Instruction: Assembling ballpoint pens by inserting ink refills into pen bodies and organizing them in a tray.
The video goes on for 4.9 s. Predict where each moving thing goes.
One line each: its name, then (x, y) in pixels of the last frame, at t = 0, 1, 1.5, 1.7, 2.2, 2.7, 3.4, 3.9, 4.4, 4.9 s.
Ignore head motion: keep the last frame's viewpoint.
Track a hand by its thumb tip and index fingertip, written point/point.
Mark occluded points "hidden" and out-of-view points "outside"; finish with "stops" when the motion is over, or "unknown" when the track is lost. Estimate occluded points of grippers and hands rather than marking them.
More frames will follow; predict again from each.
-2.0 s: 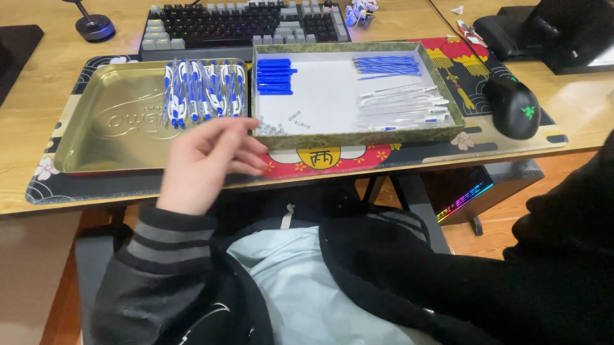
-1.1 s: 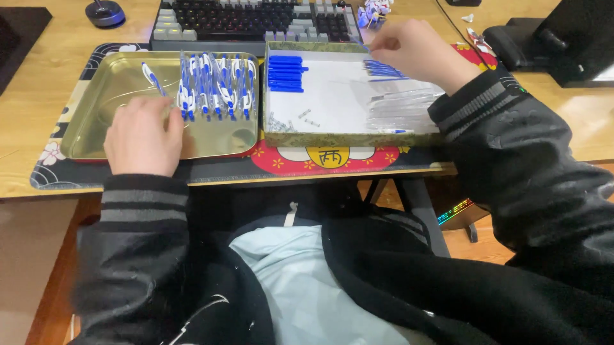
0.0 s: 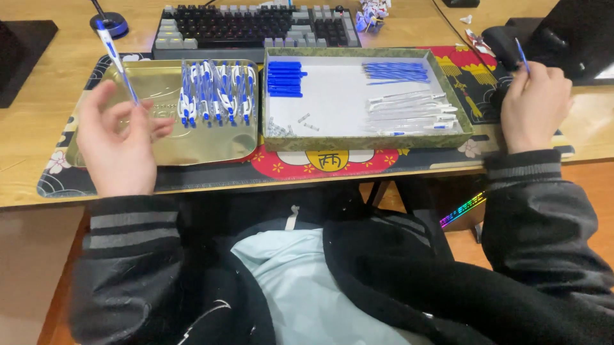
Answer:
blue ink refill: (523, 56) (504, 75) (519, 69) stops
clear pen body with white clip: (117, 62) (159, 93) (168, 98) (170, 99) (169, 101) (172, 103) (176, 108) stops
left hand: (143, 108)/(114, 85) (161, 99)/(173, 92) (170, 101)/(179, 95) (170, 101)/(181, 96) (169, 99)/(183, 92) (173, 103)/(184, 95) (177, 105)/(188, 97) stops
right hand: (527, 69)/(524, 70) (488, 97)/(502, 85) (495, 97)/(512, 80) stops

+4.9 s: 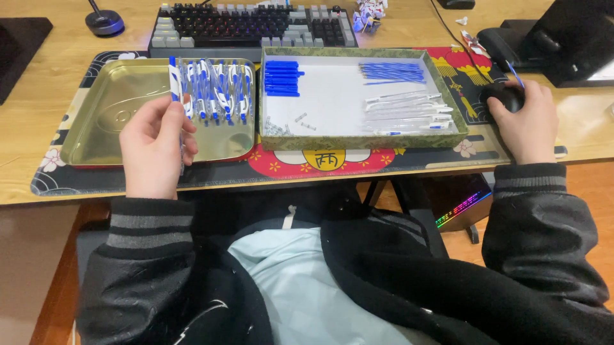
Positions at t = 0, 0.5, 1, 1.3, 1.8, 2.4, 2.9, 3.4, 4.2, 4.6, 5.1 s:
blue ink refill: (515, 75) (515, 74) (515, 75) (515, 75) (514, 74) (514, 76) (516, 77) (536, 25) (332, 122) (340, 104) (359, 84)
clear pen body with white clip: (178, 107) (178, 107) (178, 108) (178, 108) (178, 109) (181, 108) (183, 116) (235, 113) (277, 137) (277, 143) (295, 149)
left hand: (178, 106)/(189, 99) (178, 106)/(190, 97) (179, 105)/(192, 98) (179, 105)/(192, 97) (178, 106)/(191, 98) (181, 105)/(192, 99) (184, 107)/(192, 104) (240, 115)/(239, 107) (284, 142)/(279, 126) (287, 147)/(276, 135) (300, 160)/(299, 151)
right hand: (493, 100)/(506, 87) (493, 101)/(506, 86) (493, 101)/(505, 87) (493, 101)/(505, 86) (493, 101)/(506, 86) (492, 100)/(505, 87) (508, 86)/(510, 86) (508, 13)/(480, 25) (311, 120)/(285, 129) (325, 98)/(292, 105) (305, 104)/(295, 109)

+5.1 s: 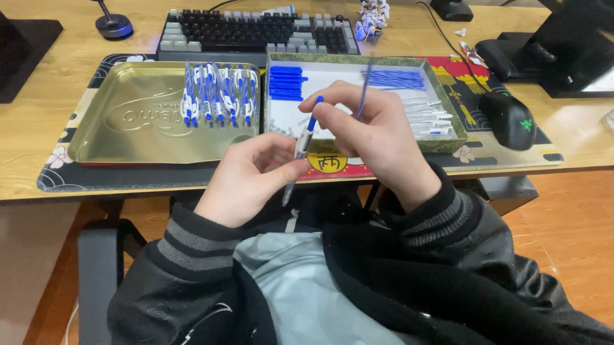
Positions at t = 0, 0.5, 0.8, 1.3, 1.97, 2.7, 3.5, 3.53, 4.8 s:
blue ink refill: (365, 91) (306, 18) (286, 39) (278, 57) (280, 61) (321, 34) (300, 83) (300, 85) (319, 68)
clear pen body with white clip: (301, 153) (298, 170) (292, 167) (290, 166) (289, 166) (269, 77) (267, 70) (267, 70) (282, 90)
blue pen plunger: (316, 111) (278, 43) (280, 65) (281, 70) stops
left hand: (305, 164)/(304, 156) (300, 159)/(312, 157) (294, 157)/(306, 156) (292, 154)/(299, 161) (290, 151)/(298, 147) (229, 115)/(234, 106) (286, 141)/(288, 136) (286, 142)/(289, 137) (288, 146)/(292, 141)
right hand: (313, 109)/(303, 114) (290, 48)/(291, 38) (289, 57)/(291, 62) (285, 74)/(290, 77) (286, 77)/(290, 80) (282, 73)/(276, 66) (275, 101)/(274, 107) (271, 104)/(274, 111) (293, 103)/(298, 108)

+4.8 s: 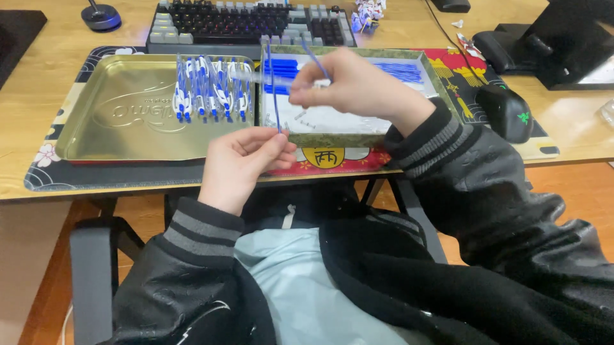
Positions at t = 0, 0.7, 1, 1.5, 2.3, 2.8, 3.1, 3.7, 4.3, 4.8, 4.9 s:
blue ink refill: (316, 59) (298, 101) (299, 102) (303, 53) (386, 53) (398, 47) (420, 92) (471, 43) (509, 89) stops
clear pen body with white clip: (278, 82) (279, 120) (279, 120) (274, 47) (378, 65) (384, 54) (408, 108) (408, 105) hidden hidden hidden
blue ink refill: (273, 88) (269, 87) (267, 86) (268, 86) (386, 72) (385, 72) hidden hidden hidden hidden hidden
left hand: (285, 140)/(289, 134) (280, 137)/(283, 131) (279, 136)/(283, 131) (279, 135)/(283, 130) (273, 130)/(284, 127) (271, 130)/(283, 128) (272, 130)/(285, 129) (270, 129)/(283, 128) (214, 120)/(215, 115) (197, 109)/(186, 110) (197, 109)/(187, 116)
right hand: (290, 96)/(295, 100) (294, 133)/(292, 127) (293, 132)/(291, 127) (272, 85)/(269, 92) (385, 65)/(388, 63) (383, 64)/(398, 67) (408, 109)/(404, 103) (467, 60)/(454, 77) (501, 89)/(501, 85) (492, 98)/(500, 86) (492, 98)/(500, 87)

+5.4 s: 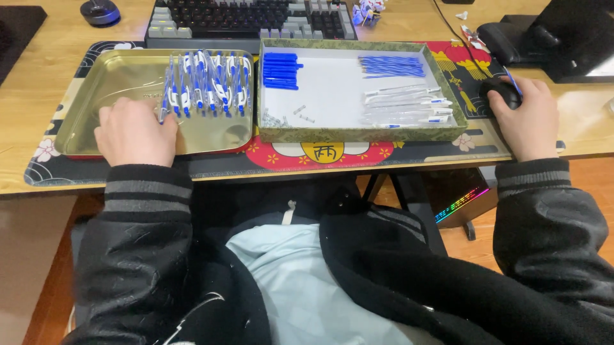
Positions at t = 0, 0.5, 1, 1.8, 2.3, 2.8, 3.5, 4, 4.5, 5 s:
blue ink refill: (513, 81) (512, 81) (511, 81) (498, 87) (493, 87) (490, 96) (494, 96) (565, 20) (314, 125) (321, 119)
clear pen body with white clip: (167, 89) (135, 88) (138, 82) (125, 119) (144, 118) (144, 111) (154, 112) (214, 115) (251, 120) (267, 128)
black computer mouse: (501, 97) (500, 97) (499, 96) (485, 99) (483, 97) (479, 104) (482, 104) (488, 115) stops
left hand: (171, 114)/(157, 122) (114, 109)/(116, 105) (94, 81)/(110, 85) (119, 80)/(143, 74) (143, 84)/(150, 80) (142, 88)/(138, 75) (153, 89)/(159, 79) (217, 104)/(208, 90) (252, 113)/(245, 101) (273, 127)/(269, 110)
right hand: (494, 93)/(502, 81) (494, 94)/(503, 80) (491, 94)/(502, 81) (482, 95)/(491, 77) (476, 103)/(486, 82) (473, 109)/(479, 89) (482, 97)/(485, 84) outside/(567, 1) (281, 117)/(271, 120) (288, 112)/(274, 120)

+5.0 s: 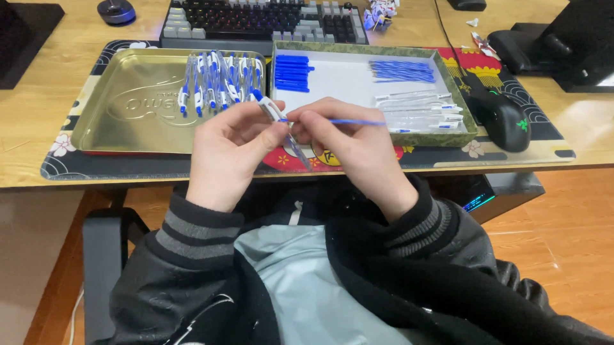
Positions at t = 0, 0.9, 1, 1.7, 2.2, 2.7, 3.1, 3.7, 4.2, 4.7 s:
blue ink refill: (336, 122) (342, 92) (357, 88) (307, 32) (292, 50) (292, 50) (274, 64) (301, 63) (301, 27) hidden
clear pen body with white clip: (283, 129) (291, 149) (296, 150) (301, 172) (298, 172) (295, 161) (262, 136) (269, 98) (276, 61) (363, 45)
blue pen plunger: hidden (306, 112) (315, 111) (297, 47) (288, 59) (287, 59) hidden hidden hidden hidden
blue ink refill: hidden hidden hidden hidden hidden hidden hidden hidden (279, 108) (296, 81)
left hand: (287, 128)/(283, 111) (304, 147)/(304, 132) (309, 152)/(305, 141) (309, 157)/(317, 153) (307, 157)/(316, 152) (300, 148)/(307, 137) (246, 115)/(239, 92) (233, 102)/(232, 96) (283, 126)/(287, 124) (285, 131)/(292, 129)
right hand: (304, 115)/(289, 121) (312, 112)/(302, 113) (323, 105)/(314, 106) (308, 51)/(310, 51) (298, 66)/(299, 70) (297, 62)/(299, 70) (271, 77)/(294, 107) (284, 87)/(282, 94) (272, 48)/(274, 54) outside/(355, 22)

